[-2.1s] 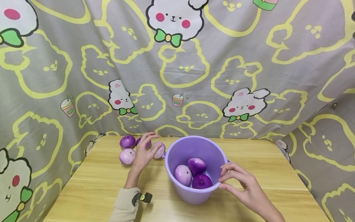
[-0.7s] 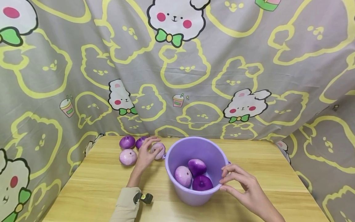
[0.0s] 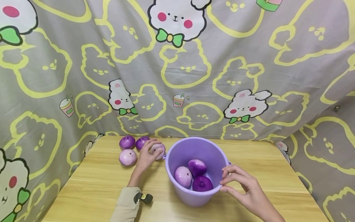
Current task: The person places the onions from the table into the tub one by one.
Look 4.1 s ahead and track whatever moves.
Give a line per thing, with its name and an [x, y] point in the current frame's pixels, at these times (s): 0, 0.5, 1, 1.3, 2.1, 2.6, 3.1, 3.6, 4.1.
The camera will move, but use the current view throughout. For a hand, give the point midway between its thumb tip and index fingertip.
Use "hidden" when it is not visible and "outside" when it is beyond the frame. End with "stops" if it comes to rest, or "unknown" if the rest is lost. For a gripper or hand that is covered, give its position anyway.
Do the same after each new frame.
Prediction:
pale purple onion: [158, 151] [158, 151] [159, 151] [158, 151] [157, 149] [155, 147] [155, 146] stops

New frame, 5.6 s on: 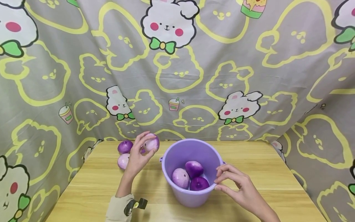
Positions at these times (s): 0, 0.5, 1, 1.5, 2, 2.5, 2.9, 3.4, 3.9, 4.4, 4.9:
pale purple onion: [151, 143] [151, 143] [151, 142] [152, 142] [153, 143] [154, 143] [156, 143] [159, 145] [160, 146] [164, 149] [169, 153]
left hand: [155, 145] [155, 144] [155, 144] [156, 145] [156, 145] [158, 147] [159, 148] [161, 150] [163, 152] [168, 155] [173, 158]

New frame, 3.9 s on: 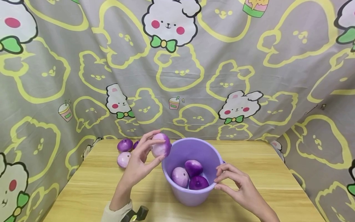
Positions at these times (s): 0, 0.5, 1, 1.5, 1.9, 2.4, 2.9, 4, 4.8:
pale purple onion: [161, 146] [164, 148] [170, 152] [173, 154] [175, 156] [179, 159] [182, 161] [187, 172] [187, 185]
left hand: [163, 151] [168, 154] [173, 157] [177, 160] [179, 162] [184, 166] [187, 168] [190, 174] [184, 169]

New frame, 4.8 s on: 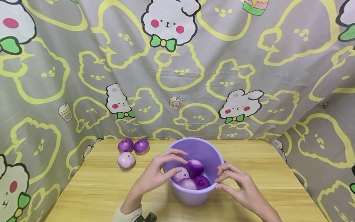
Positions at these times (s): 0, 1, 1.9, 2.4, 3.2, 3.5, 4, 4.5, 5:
left hand: [185, 169] [169, 156] [160, 153] [156, 152] [150, 149] [147, 149] [144, 148] [142, 148] [140, 148]

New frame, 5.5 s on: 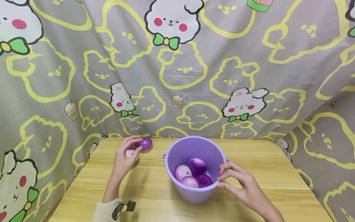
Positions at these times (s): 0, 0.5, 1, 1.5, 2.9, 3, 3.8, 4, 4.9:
left hand: [141, 145] [139, 146] [139, 147] [138, 148] [135, 152] [135, 152] [134, 155] [134, 157] [134, 159]

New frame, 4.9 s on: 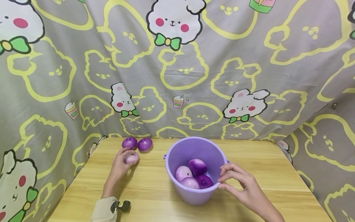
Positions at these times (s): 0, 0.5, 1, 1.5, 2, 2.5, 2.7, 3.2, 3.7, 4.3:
pale purple onion: [131, 158] [131, 158] [130, 156] [130, 154] [130, 152] [130, 150] [130, 149] [130, 148] stops
left hand: [134, 159] [134, 159] [133, 157] [133, 155] [133, 153] [133, 151] [133, 150] stops

